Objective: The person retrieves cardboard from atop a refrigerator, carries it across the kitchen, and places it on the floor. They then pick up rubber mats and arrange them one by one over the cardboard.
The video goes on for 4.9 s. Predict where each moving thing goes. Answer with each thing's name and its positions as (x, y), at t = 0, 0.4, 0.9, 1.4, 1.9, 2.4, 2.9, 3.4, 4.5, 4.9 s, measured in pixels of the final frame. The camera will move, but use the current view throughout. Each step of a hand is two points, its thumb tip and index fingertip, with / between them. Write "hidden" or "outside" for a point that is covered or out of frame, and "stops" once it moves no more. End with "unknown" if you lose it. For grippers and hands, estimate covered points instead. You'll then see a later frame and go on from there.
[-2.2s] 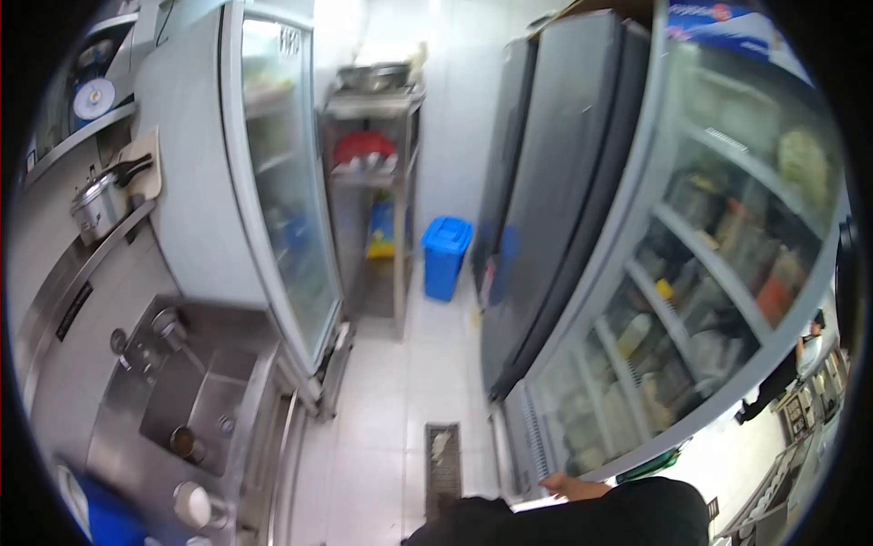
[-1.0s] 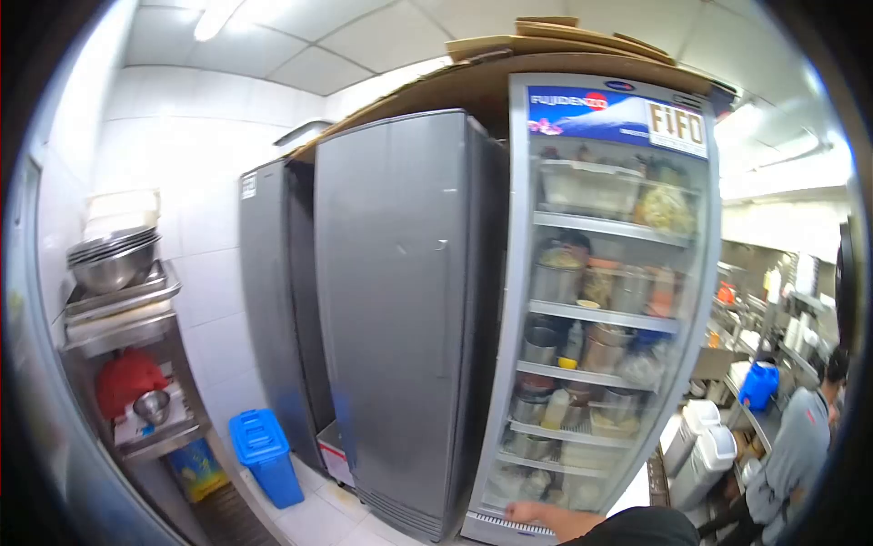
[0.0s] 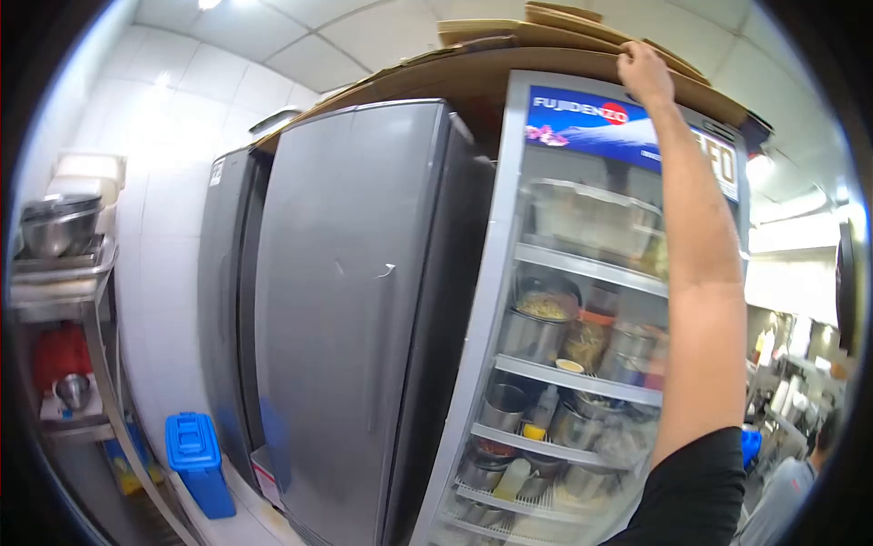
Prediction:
cardboard sheet with torn tab: hidden hidden hidden hidden (547, 3) outside outside outside outside (60, 133)
stack of flattened cardboard pieces: (573, 33) (547, 25) (556, 19) (575, 31) (613, 58) (602, 51) (603, 67) (613, 41) (551, 59) outside
right hand: (625, 52)/(625, 44) (605, 28)/(608, 13) (602, 24)/(604, 12) unknown

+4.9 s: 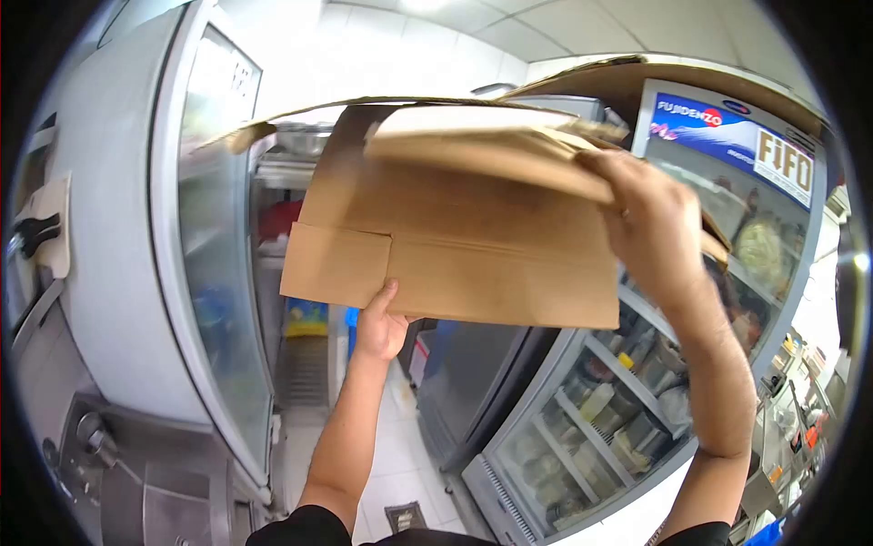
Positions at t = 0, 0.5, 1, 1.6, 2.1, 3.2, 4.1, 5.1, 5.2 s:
cardboard sheet with torn tab: (382, 104) (343, 234) (369, 269) (358, 407) (358, 407) (358, 407) (348, 427) (443, 480) (473, 512)
stack of flattened cardboard pieces: (471, 225) (344, 350) (365, 362) (472, 283) (686, 70) hidden hidden hidden hidden
left hand: (390, 280)/(399, 263) (280, 377)/(290, 368) (297, 393)/(309, 381) (481, 327)/(472, 304) (445, 367)/(444, 348) (349, 449)/(337, 452) (324, 423)/(322, 418) (392, 491)/(394, 489) (420, 514)/(422, 512)
right hand: (609, 189)/(589, 162) (449, 411)/(439, 395) (337, 468)/(332, 436) (491, 375)/(503, 365) (706, 46)/(740, 38) (580, 166)/(569, 153) (508, 354)/(506, 337) (436, 515)/(457, 494) outside/(471, 534)

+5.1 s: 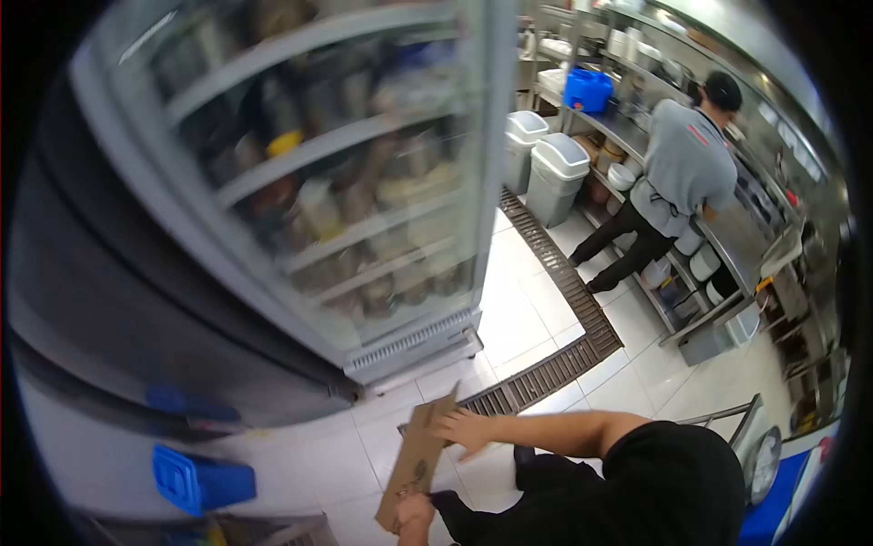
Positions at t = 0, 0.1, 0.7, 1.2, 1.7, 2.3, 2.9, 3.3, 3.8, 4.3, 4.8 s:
cardboard sheet with torn tab: (416, 461) (472, 427) (629, 271) (579, 128) (506, 82) (471, 42) (434, 32) (422, 29) (402, 26) (393, 24) (389, 23)
left hand: (425, 498)/(418, 493) (460, 473)/(454, 468) (505, 332)/(496, 327) (540, 150)/(517, 144) (453, 94)/(454, 98) (440, 69)/(432, 66) (417, 114)/(416, 118) (395, 82)/(393, 86) (388, 65)/(384, 70) (384, 51)/(381, 55) (372, 52)/(369, 56)
right hand: (462, 458)/(429, 433) (514, 440)/(490, 415) (649, 291)/(644, 291) (619, 174)/(619, 177) (545, 109)/(545, 111) (497, 66)/(497, 69) (453, 49)/(453, 50) (441, 41)/(441, 42) (417, 36)/(416, 37) (409, 32)/(409, 33) (400, 32)/(400, 33)

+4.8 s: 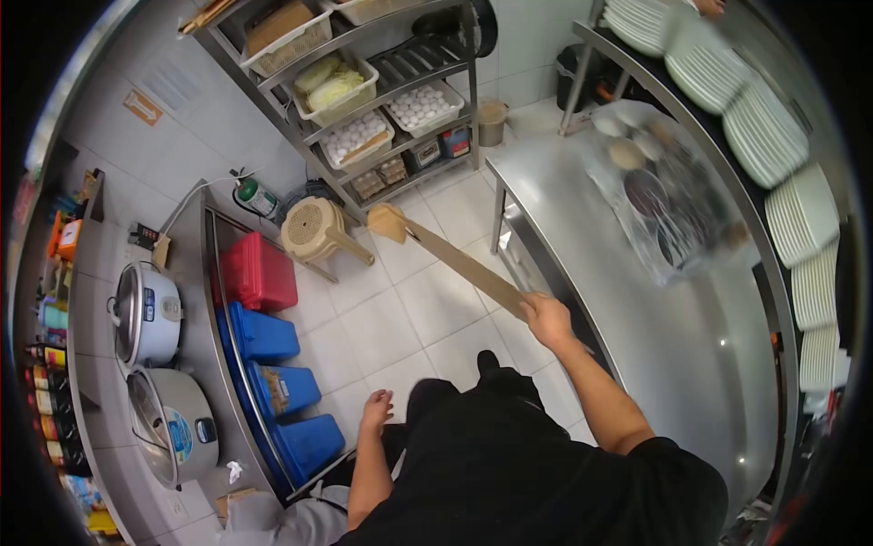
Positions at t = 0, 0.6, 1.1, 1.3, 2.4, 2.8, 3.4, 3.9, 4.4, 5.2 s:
cardboard sheet with torn tab: (461, 262) (434, 197) (445, 183) (448, 186) (425, 350) (444, 406) (472, 468) outside outside outside
left hand: (391, 392)/(386, 391) (337, 243)/(337, 248) (349, 168)/(349, 173) (362, 157)/(363, 161) (447, 204)/(451, 204) (518, 304)/(528, 304) (628, 491)/(630, 492) outside outside outside
right hand: (526, 306)/(525, 300) (468, 220)/(472, 221) (465, 202)/(469, 206) (457, 208)/(462, 213) (397, 359)/(394, 368) (407, 407)/(402, 409) (441, 459)/(433, 458) outside outside outside

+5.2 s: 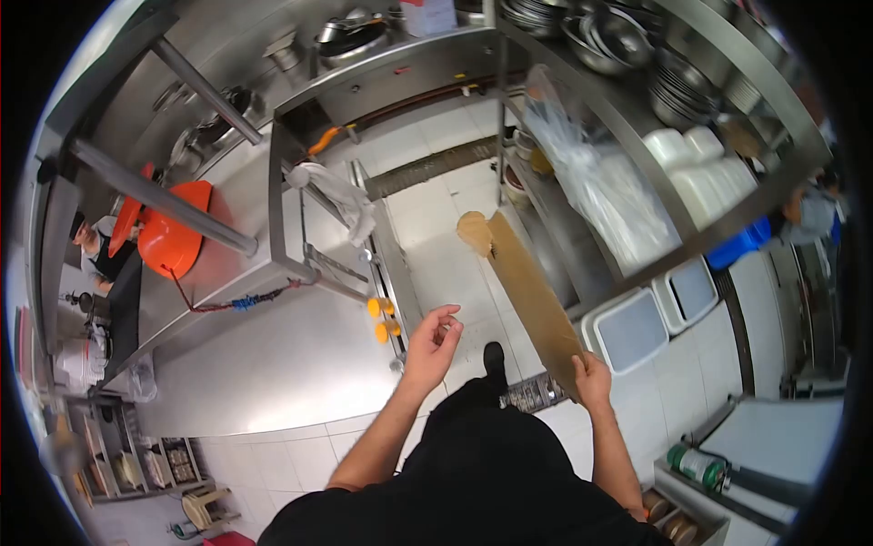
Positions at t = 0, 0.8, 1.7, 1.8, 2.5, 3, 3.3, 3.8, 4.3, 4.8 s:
cardboard sheet with torn tab: (532, 300) (482, 146) (400, 86) (383, 83) (297, 116) (244, 164) (230, 182) (226, 195) (248, 180) (287, 158)
left hand: (461, 327)/(459, 311) (434, 135)/(429, 129) (329, 99)/(325, 103) (323, 95)/(320, 100) (263, 133)/(254, 141) (213, 194)/(207, 200) (226, 173)/(217, 188) (232, 190)/(227, 194) (253, 165)/(249, 173) (303, 138)/(296, 145)
right hand: (577, 358)/(578, 355) (520, 160)/(521, 162) (426, 80)/(429, 82) (408, 76)/(411, 78) (317, 101)/(319, 103) (249, 153)/(251, 157) (231, 170)/(233, 176) (227, 187)/(230, 191) (246, 187)/(252, 188) (279, 172)/(288, 171)

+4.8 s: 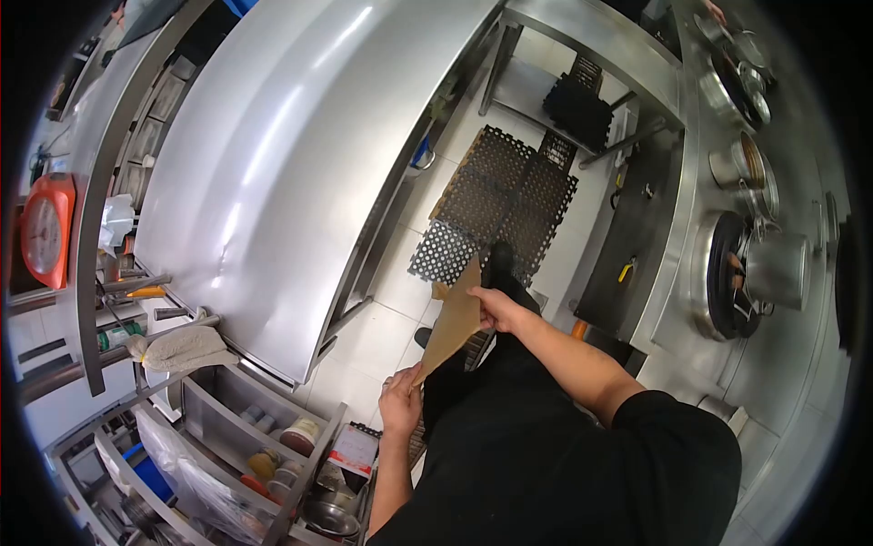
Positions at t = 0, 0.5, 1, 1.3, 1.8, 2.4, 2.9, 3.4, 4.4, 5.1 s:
cardboard sheet with torn tab: (453, 325) (465, 308) (480, 294) (487, 304) (487, 299) (545, 212) (565, 179) (579, 153) (518, 188) (529, 175)
left hand: (417, 383)/(421, 364) (437, 359)/(446, 338) (455, 355)/(466, 333) (453, 369)/(462, 350) (443, 366)/(453, 348) (527, 235)/(541, 217) (554, 192)/(573, 178) (503, 149)/(522, 137) (494, 216)/(503, 210) (495, 188)/(493, 183)
right hand: (470, 288)/(462, 300) (497, 270)/(486, 279) (514, 271)/(501, 275) (517, 282)/(505, 287) (521, 286)/(508, 288) (585, 212)/(576, 209) (624, 194)/(611, 191) (630, 186)/(623, 185) (554, 238)/(553, 237) (554, 200)/(556, 206)

